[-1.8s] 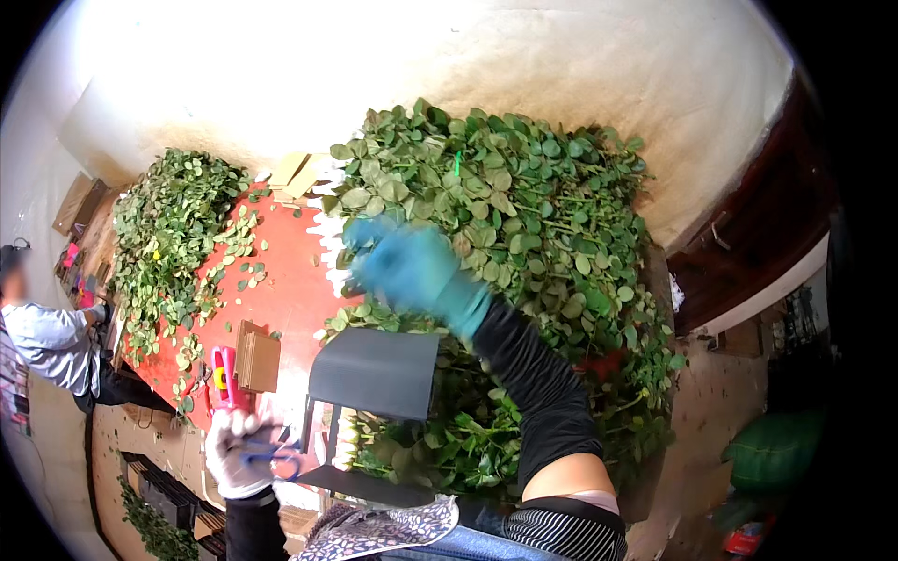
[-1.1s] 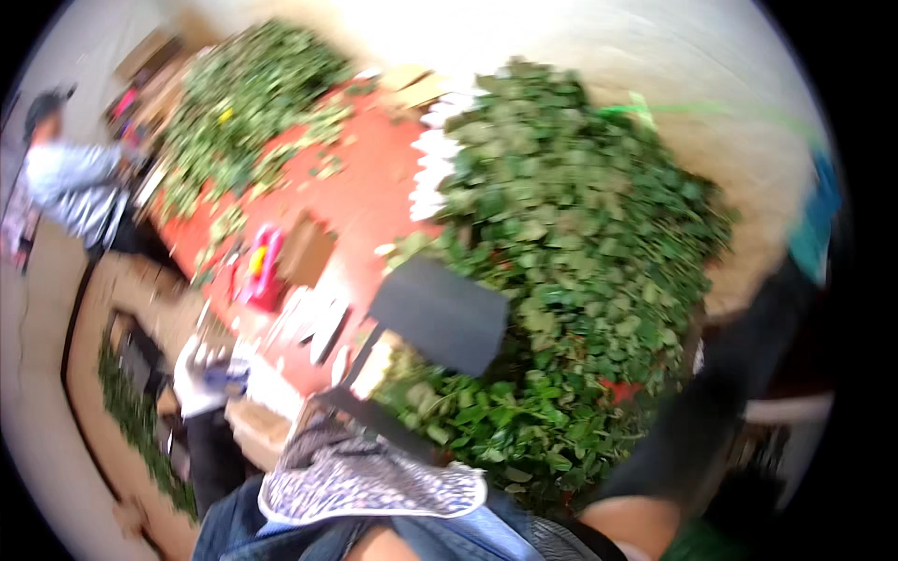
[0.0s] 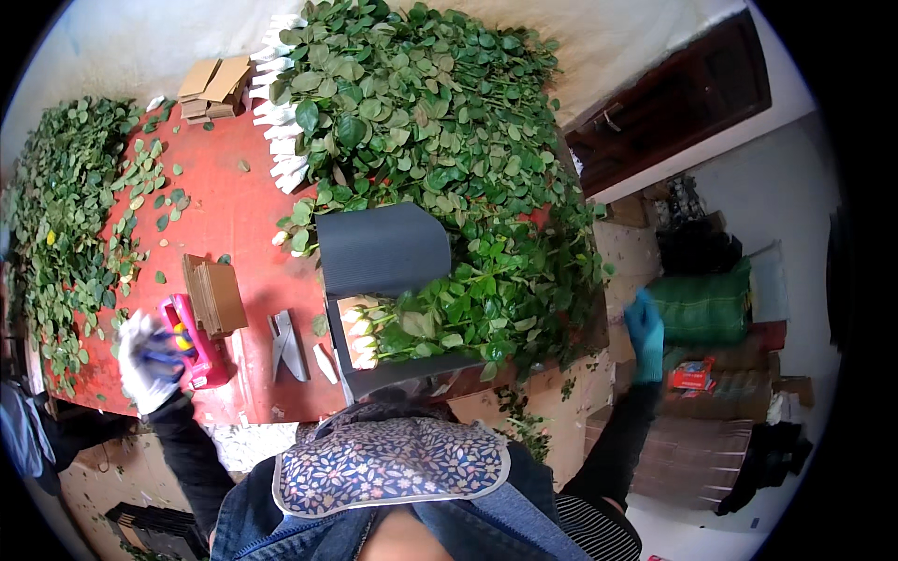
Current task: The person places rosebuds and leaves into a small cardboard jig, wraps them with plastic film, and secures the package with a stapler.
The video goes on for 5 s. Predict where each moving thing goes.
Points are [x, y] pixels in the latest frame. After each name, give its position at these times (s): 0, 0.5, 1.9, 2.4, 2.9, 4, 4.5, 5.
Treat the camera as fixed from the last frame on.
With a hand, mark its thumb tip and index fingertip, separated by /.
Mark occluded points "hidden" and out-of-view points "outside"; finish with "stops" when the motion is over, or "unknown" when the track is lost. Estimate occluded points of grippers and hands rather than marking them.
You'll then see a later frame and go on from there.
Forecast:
blue-handled scissors: [160, 353] [408, 290] [482, 139] [482, 76] [460, 133] [467, 69] [421, 294] [178, 381]
left hand: [124, 327]/[133, 316] [392, 242]/[442, 224] [305, 197]/[303, 201] [321, 169]/[321, 173] [329, 182]/[329, 183] [334, 189]/[329, 188] [391, 231]/[402, 199] [178, 370]/[174, 371]
right hand: [623, 319]/[629, 309] [441, 341]/[423, 303] [481, 138]/[484, 140] [484, 73]/[485, 76] [461, 131]/[466, 135] [469, 66]/[469, 68] [440, 295]/[411, 275] [470, 245]/[460, 228]

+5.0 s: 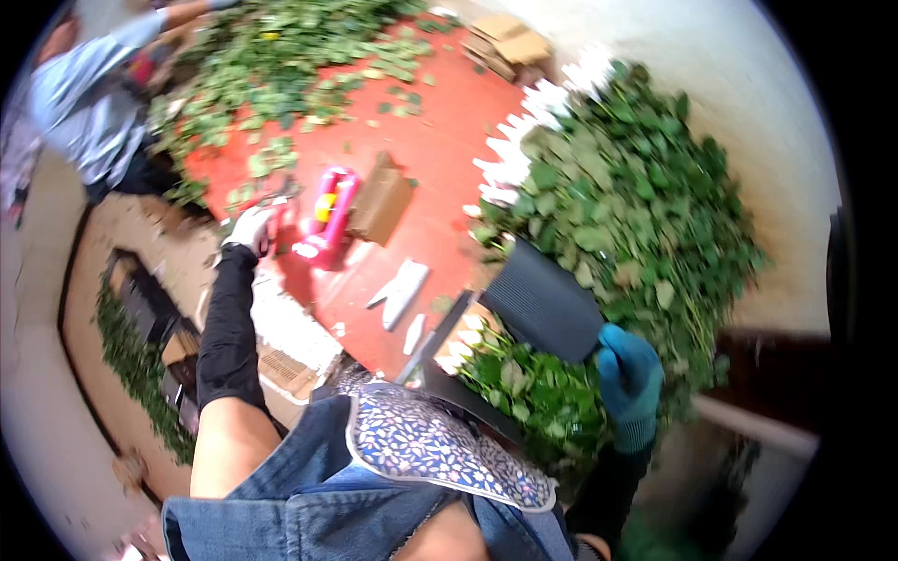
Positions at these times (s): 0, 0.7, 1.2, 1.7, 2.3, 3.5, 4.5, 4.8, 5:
blue-handled scissors: [267, 224] [275, 206] stops
leafy rose stem with pale bud: hidden hidden hidden hidden [630, 127] [799, 377] [529, 351] [520, 344] [524, 340]
left hand: [273, 216]/[268, 213] [351, 217]/[357, 208] [412, 269]/[417, 257] [404, 262]/[410, 255] [414, 273]/[421, 263] [432, 329]/[447, 325] [359, 276]/[355, 264] [386, 342]/[393, 326] [474, 350]/[488, 333]
right hand: [604, 355]/[609, 336] [603, 177]/[601, 162] [585, 154]/[593, 148] [652, 154]/[653, 136] [664, 151]/[666, 130] unknown

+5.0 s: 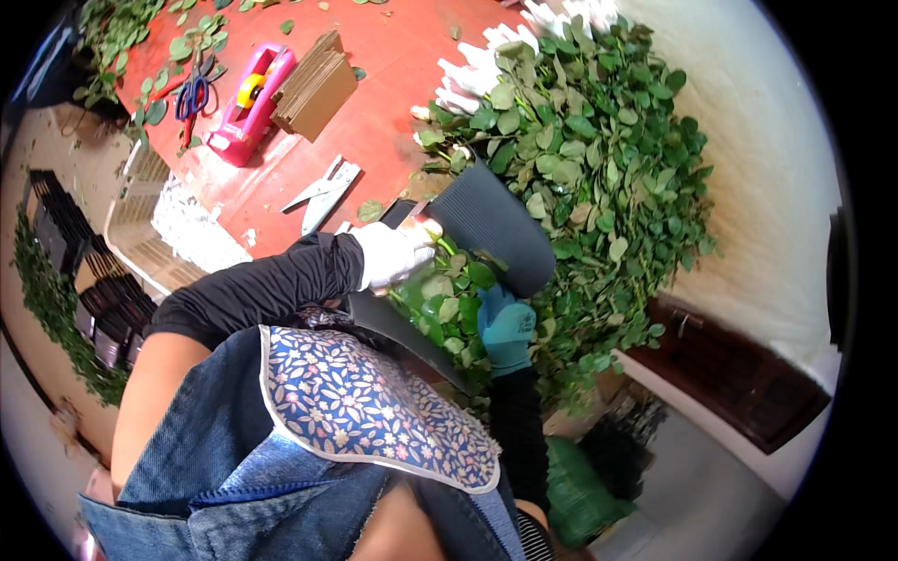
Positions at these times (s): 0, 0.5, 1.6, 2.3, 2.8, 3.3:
leafy rose stem with pale bud: [466, 266] [455, 271] [419, 258] [419, 254] stops
left hand: [410, 271]/[426, 252] [387, 267]/[412, 247] [365, 222]/[378, 211] [384, 225]/[392, 206] [381, 228]/[392, 206] [356, 208]/[359, 200]
right hand: [483, 299]/[488, 288] [476, 287]/[480, 290] [418, 259]/[424, 239] [421, 260]/[429, 245] [422, 260]/[429, 243] [427, 261]/[434, 235]

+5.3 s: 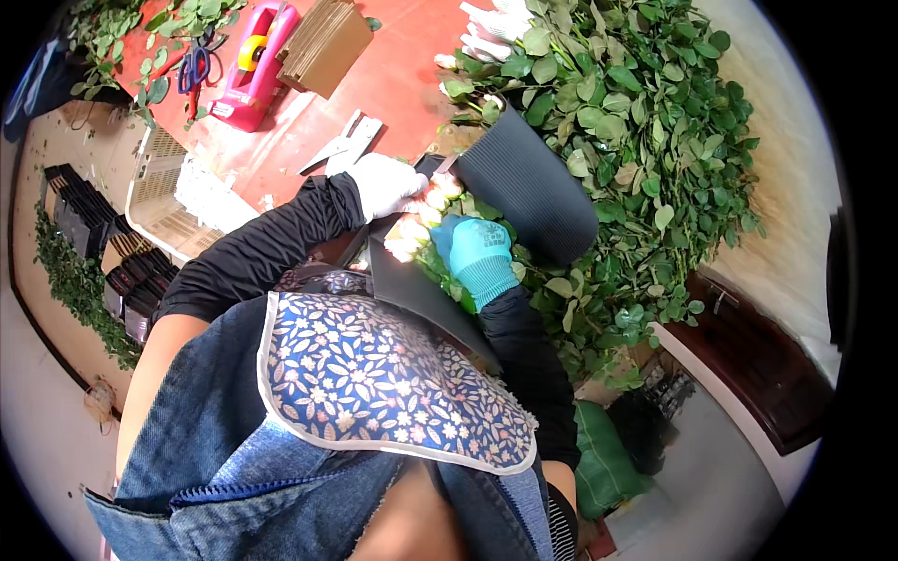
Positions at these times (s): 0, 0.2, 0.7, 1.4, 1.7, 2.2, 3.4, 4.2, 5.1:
left hand: [414, 208]/[408, 193] [418, 213]/[423, 200] [430, 212]/[436, 208] [409, 225]/[421, 210] [408, 220]/[418, 205] [384, 238]/[398, 236] [391, 247]/[410, 233] [399, 233]/[428, 211] [397, 230]/[424, 201]
right hand: [435, 232]/[452, 235] [433, 231]/[451, 234] [430, 249]/[444, 249] [418, 266]/[432, 266] [413, 260]/[427, 262] [411, 262]/[422, 267] [433, 238]/[443, 235] [442, 230]/[444, 228] [617, 257]/[630, 215]

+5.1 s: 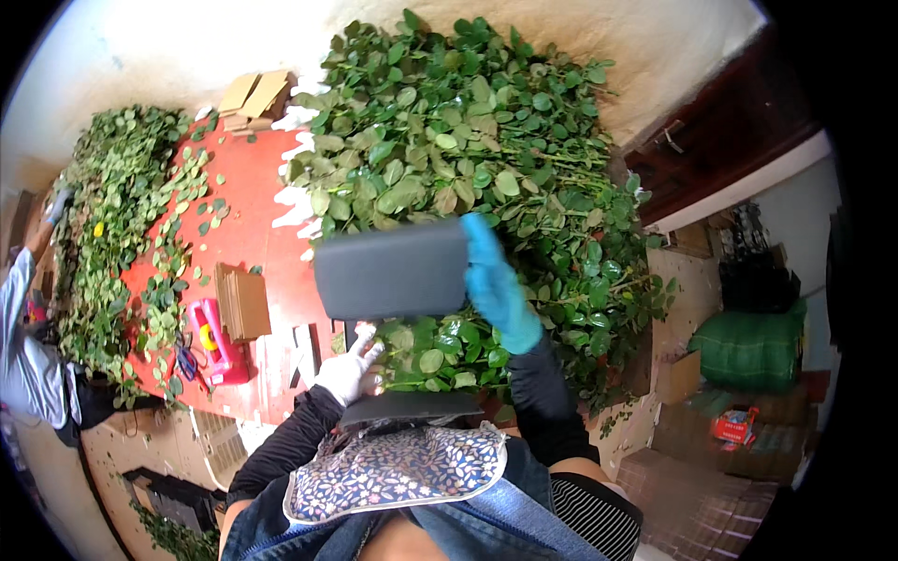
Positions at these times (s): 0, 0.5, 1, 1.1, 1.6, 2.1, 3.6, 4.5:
black corrugated wrapping sheet: [396, 288] [400, 333] [410, 341] [409, 345] [435, 337] [422, 337] [417, 355] [413, 357]
small brown cardboard piece: hidden hidden [241, 287] [243, 286] [387, 359] [404, 356] [384, 356] [380, 353]
left hand: [376, 378]/[378, 347] [369, 376]/[368, 365] [250, 307]/[238, 301] [247, 307]/[236, 302] [379, 377]/[369, 378] [391, 371]/[382, 362] [371, 372]/[361, 336] [371, 374]/[361, 330]
right hand: [483, 262]/[475, 223] [392, 362]/[387, 334] [411, 373]/[397, 336] [409, 372]/[394, 335] [422, 373]/[411, 352] [425, 375]/[432, 362] [403, 381]/[379, 345] [410, 420]/[400, 394]

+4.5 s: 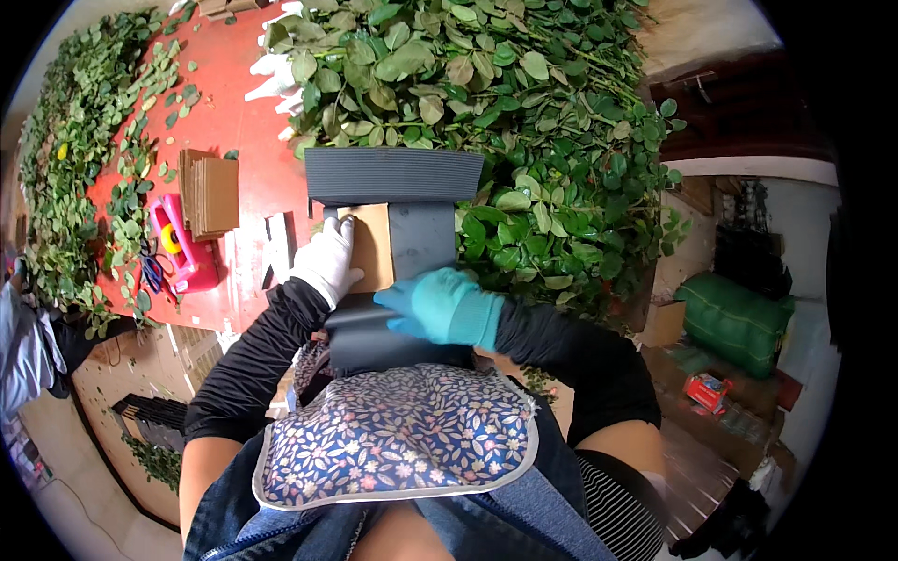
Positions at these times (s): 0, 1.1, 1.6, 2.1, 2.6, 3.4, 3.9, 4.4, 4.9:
black corrugated wrapping sheet: [404, 252] [413, 241] [426, 242] [424, 241] [418, 240] [413, 233] [410, 229] [408, 232] [402, 240]
pair of roses with white bud sleeves: hidden outside hidden outside [507, 42] [448, 298] [453, 278] [444, 276] [437, 280]
left hand: [355, 272]/[345, 219] [369, 281]/[366, 235] [368, 283]/[367, 238] [359, 265]/[374, 234] [357, 268]/[370, 237] [362, 276]/[366, 236] [344, 265]/[359, 233] [336, 255]/[351, 223] [337, 255]/[344, 226]
right hand: [398, 327]/[387, 296] [386, 5]/outside unknown

